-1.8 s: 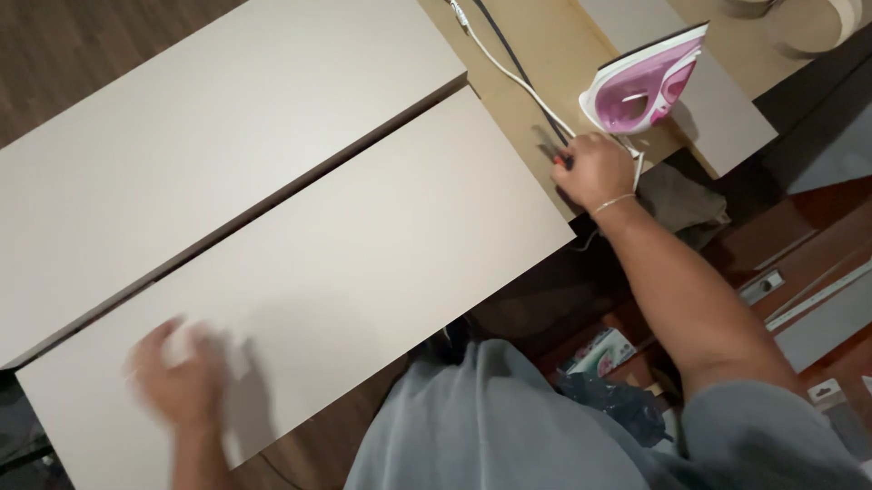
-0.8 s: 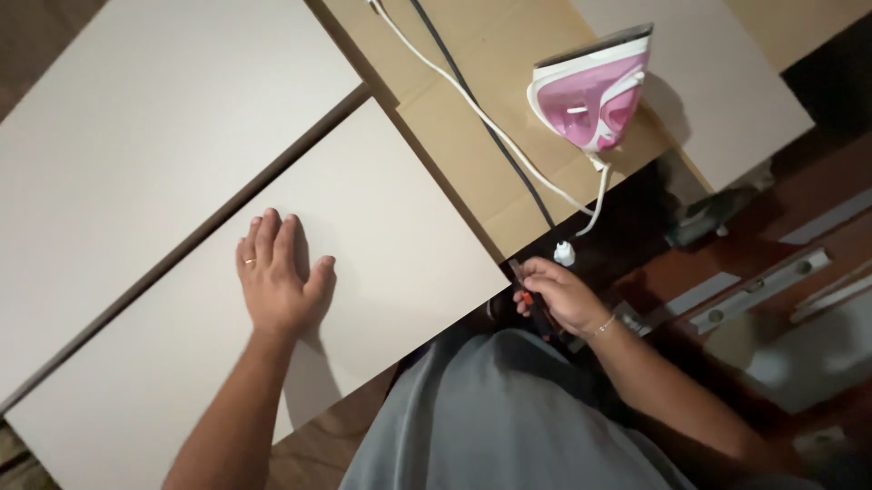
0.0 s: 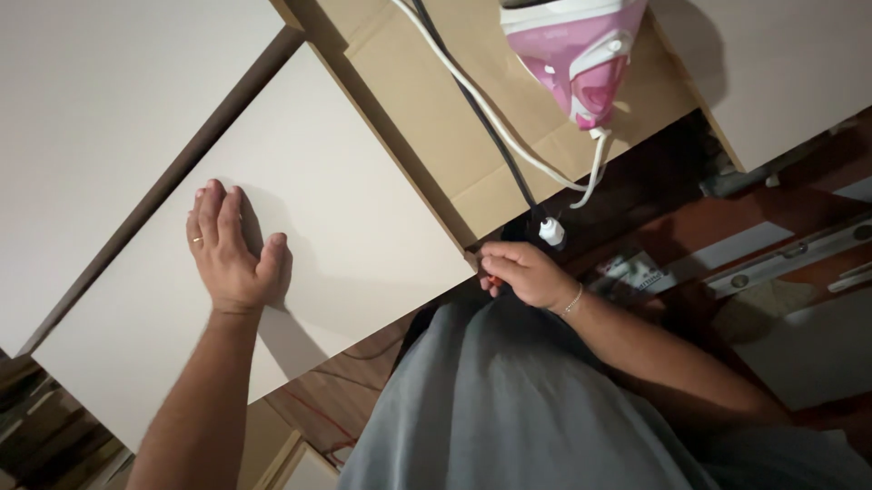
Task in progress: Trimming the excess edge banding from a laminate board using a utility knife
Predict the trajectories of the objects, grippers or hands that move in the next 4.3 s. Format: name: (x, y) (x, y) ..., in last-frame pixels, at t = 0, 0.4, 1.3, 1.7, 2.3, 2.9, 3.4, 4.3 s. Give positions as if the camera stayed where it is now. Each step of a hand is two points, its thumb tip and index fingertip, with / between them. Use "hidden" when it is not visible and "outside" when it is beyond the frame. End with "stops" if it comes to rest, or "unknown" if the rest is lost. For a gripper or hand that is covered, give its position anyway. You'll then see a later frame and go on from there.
black and orange utility knife: (496, 279) (496, 280) (500, 282) (503, 285) (500, 285) (529, 283) (523, 285) (492, 277)
right hand: (483, 262)/(479, 269) (483, 262)/(483, 278) (486, 265)/(486, 281) (490, 267)/(489, 282) (487, 265)/(485, 282) (520, 255)/(490, 260) (513, 260)/(489, 256) (481, 257)/(476, 273)

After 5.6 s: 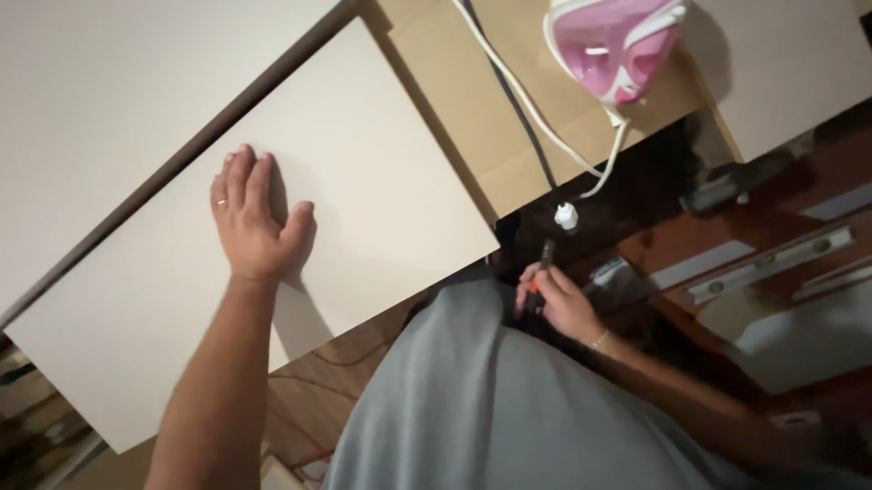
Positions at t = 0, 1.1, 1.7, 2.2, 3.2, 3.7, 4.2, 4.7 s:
black and orange utility knife: (537, 282) (531, 274) (525, 283) (510, 298) (534, 273) (531, 275) (522, 276) (514, 288)
left hand: (313, 205)/(266, 160) (298, 212)/(257, 165) (293, 210)/(255, 165) (294, 213)/(256, 164) (309, 212)/(262, 163) (295, 214)/(257, 164) stops
right hand: (541, 266)/(524, 275) (518, 259)/(523, 274) (513, 261)/(519, 276) (505, 255)/(496, 266) (512, 248)/(515, 250) (510, 249)/(518, 255) (506, 250)/(517, 271) (502, 260)/(512, 285)

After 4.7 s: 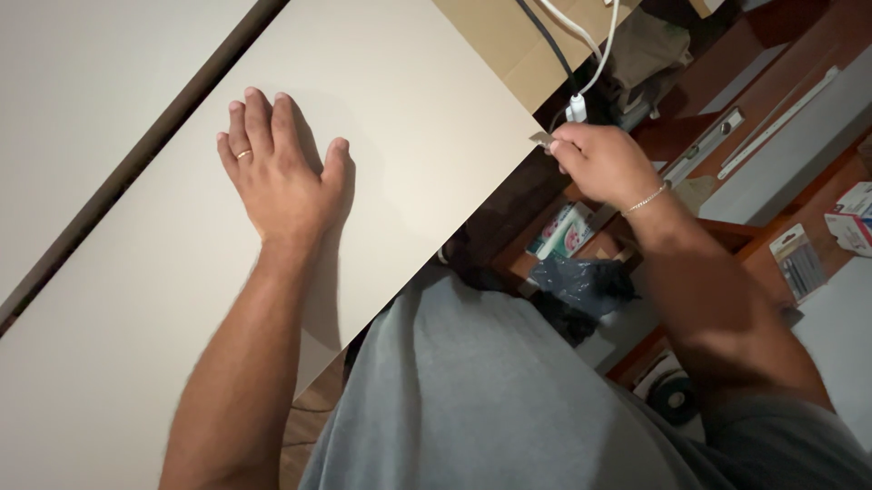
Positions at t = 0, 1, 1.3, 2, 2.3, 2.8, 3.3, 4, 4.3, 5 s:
black and orange utility knife: (575, 165) (550, 206) (567, 173) (570, 174) (576, 156) (585, 156) (582, 157) (563, 184) (545, 203) (553, 195)
right hand: (557, 141)/(570, 165) (532, 163)/(521, 178) (560, 134)/(544, 144) (555, 133)/(545, 148) (553, 128)/(557, 154) (556, 127)/(560, 150) (555, 133)/(559, 157) (551, 144)/(538, 156) (534, 164)/(520, 175) (544, 156)/(529, 164)

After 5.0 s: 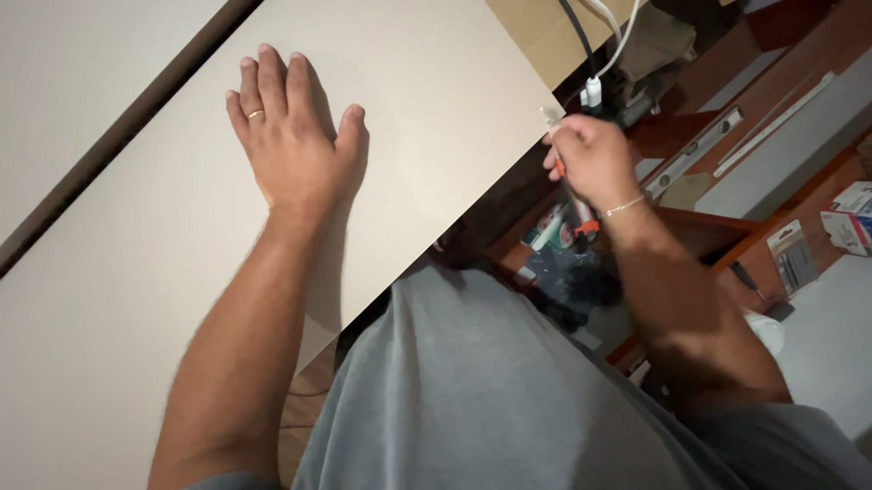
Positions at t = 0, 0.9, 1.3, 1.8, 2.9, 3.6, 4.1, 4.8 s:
black and orange utility knife: (565, 177) (566, 179) (552, 194) (564, 181) (504, 232) (461, 277) (419, 316) (501, 240)
left hand: (355, 111)/(297, 58) (342, 142)/(302, 85) (212, 251)/(161, 206) (196, 257)/(148, 218) (194, 254)/(138, 208) (188, 260)/(137, 213) (192, 258)/(141, 212) (198, 263)/(143, 217)
right hand: (558, 136)/(542, 144) (560, 136)/(545, 147) (544, 153)/(531, 164) (557, 146)/(540, 154) (494, 195)/(482, 204) (449, 239)/(438, 248) (406, 280)/(397, 291) (494, 200)/(484, 204)

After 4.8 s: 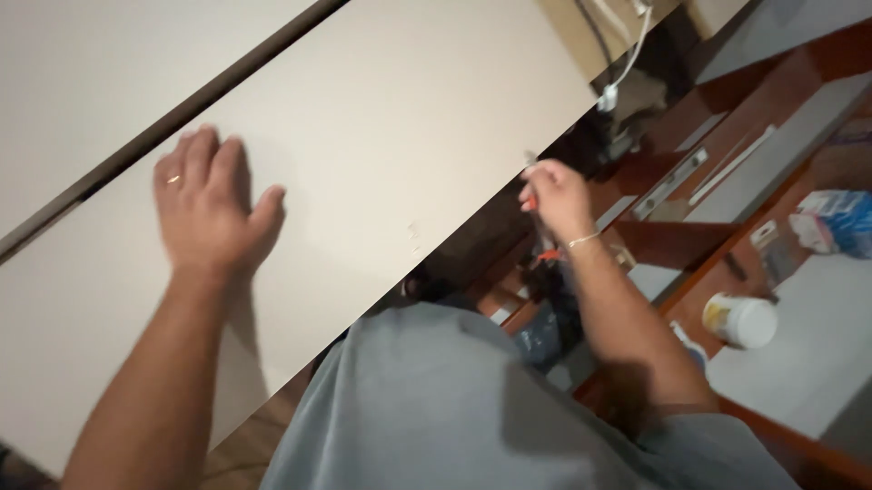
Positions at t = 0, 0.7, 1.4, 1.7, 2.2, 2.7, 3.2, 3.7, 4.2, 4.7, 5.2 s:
black and orange utility knife: (538, 211) (612, 130) (612, 123) (612, 124) (613, 135) (603, 159) (581, 174) (568, 183) (489, 253) (467, 277) (449, 293)
left hand: (279, 195)/(239, 144) (273, 193)/(237, 146) (274, 188)/(232, 144) (269, 192)/(229, 145) (270, 193)/(228, 146) (271, 190)/(230, 144) (270, 191)/(230, 145) (272, 189)/(232, 142) (267, 192)/(225, 143) (242, 247)/(214, 196) (211, 265)/(167, 216)
right hand: (533, 174)/(523, 179) (601, 109)/(600, 126) (598, 103)/(605, 123) (600, 105)/(603, 125) (600, 111)/(593, 127) (585, 123)/(575, 135) (567, 141)/(556, 149) (552, 153)/(540, 162) (471, 220)/(465, 236) (454, 234)/(444, 244) (434, 254)/(428, 264)

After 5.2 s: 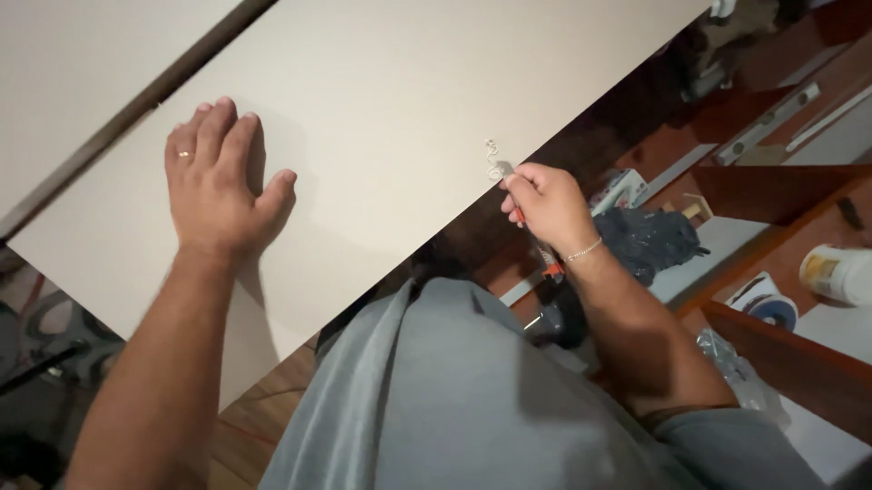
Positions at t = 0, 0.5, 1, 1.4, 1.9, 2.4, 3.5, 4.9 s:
black and orange utility knife: (527, 220) (563, 192) (535, 214) (521, 231) (513, 236) (519, 232) (507, 239) (467, 269)
right hand: (514, 177)/(506, 190) (553, 148)/(543, 161) (524, 169)/(512, 183) (509, 182)/(498, 196) (505, 192)/(493, 201) (505, 190)/(495, 199) (495, 198)/(483, 209) (458, 230)/(446, 239)

